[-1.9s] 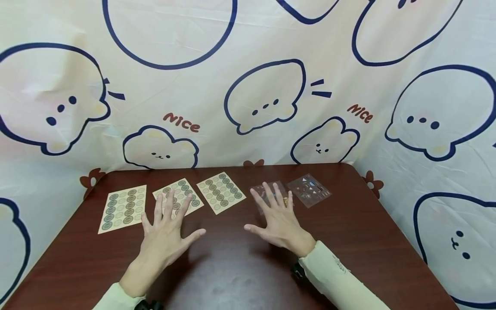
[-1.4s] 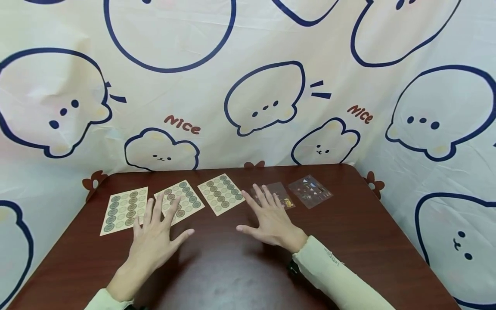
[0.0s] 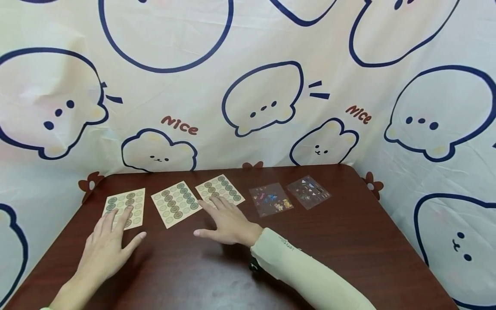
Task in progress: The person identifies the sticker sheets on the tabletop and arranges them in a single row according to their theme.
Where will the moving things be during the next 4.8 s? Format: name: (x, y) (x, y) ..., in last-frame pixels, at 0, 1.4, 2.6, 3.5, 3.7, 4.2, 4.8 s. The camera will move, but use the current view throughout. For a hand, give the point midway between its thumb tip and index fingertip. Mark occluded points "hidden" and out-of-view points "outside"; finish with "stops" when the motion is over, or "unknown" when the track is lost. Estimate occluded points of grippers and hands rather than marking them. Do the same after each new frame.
cream sheet of round stickers: (123, 211) (123, 211) (122, 210) (119, 221) (118, 227) (123, 238) (125, 241)
left hand: (134, 219) (112, 219) (100, 216) (101, 227) (101, 231) (105, 239) (107, 242)
right hand: (192, 215) (168, 223) (155, 230) (152, 234) (147, 239) (138, 246) (137, 245)

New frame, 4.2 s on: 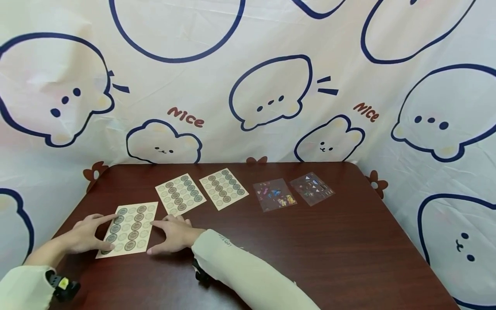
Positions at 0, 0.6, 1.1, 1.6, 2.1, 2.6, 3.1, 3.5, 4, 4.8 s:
cream sheet of round stickers: (129, 229) (130, 232) (131, 233) (131, 233) (132, 233) (132, 232) (131, 232) (130, 235) (130, 234) (137, 239)

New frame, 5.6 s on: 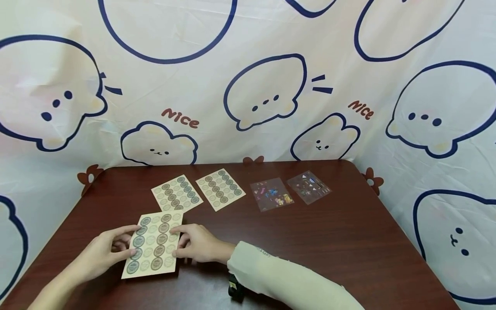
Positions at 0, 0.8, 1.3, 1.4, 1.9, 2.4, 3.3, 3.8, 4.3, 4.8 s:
cream sheet of round stickers: (155, 243) (171, 245) (174, 249) stops
left hand: (135, 240) (152, 242) (156, 246) (156, 247) (161, 249) (162, 248) (163, 251) (162, 252) (163, 250) (157, 234)
right hand: (165, 243) (182, 247) (186, 250) (186, 250) (188, 250) (189, 250) (188, 252) (188, 253) (187, 252) (188, 236)

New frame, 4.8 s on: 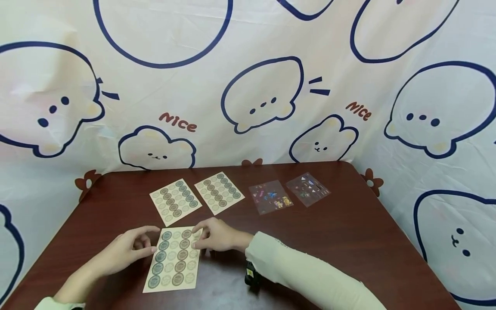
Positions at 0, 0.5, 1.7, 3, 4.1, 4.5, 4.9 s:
left hand: (155, 239) (151, 228) (150, 213) (157, 203) (157, 207) stops
right hand: (187, 240) (186, 225) (185, 210) (187, 201) (184, 204) stops

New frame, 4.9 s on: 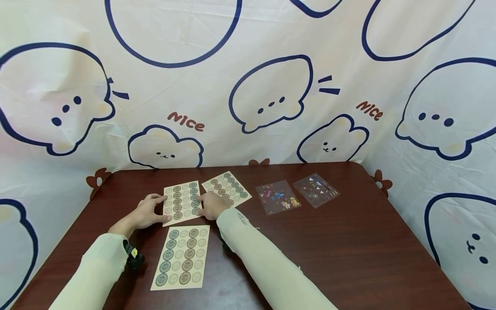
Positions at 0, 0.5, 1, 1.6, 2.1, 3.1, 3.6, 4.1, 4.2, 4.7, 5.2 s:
cream sheet of round stickers: (182, 202) (182, 202) (182, 203) (182, 203) (182, 202) (180, 204) (179, 205) (181, 205) (182, 207) (188, 209) (194, 212)
left hand: (164, 207) (164, 206) (163, 207) (164, 206) (165, 207) (162, 205) (161, 206) (161, 206) (161, 206) (167, 210) (173, 213)
right hand: (191, 205) (191, 204) (190, 205) (191, 203) (191, 204) (188, 202) (187, 203) (188, 205) (188, 206) (193, 208) (200, 211)

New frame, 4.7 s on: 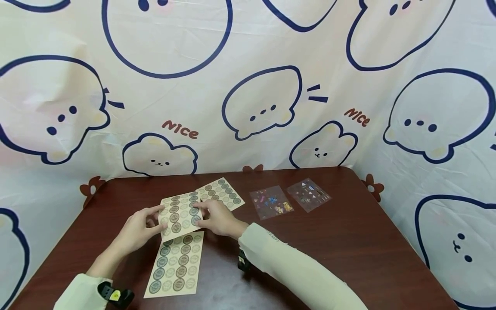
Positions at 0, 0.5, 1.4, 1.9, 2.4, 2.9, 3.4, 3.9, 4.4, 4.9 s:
cream sheet of round stickers: (181, 214) (188, 217) (200, 220) (207, 224) (213, 228) (218, 235) (223, 242) (225, 248) (227, 254) (227, 257)
left hand: (161, 216) (167, 218) (178, 221) (186, 223) (192, 226) (197, 233) (203, 240) (205, 246) (207, 254) (207, 256)
right hand: (187, 213) (194, 216) (206, 220) (214, 224) (220, 231) (225, 239) (231, 243) (235, 248) (236, 253) (236, 253)

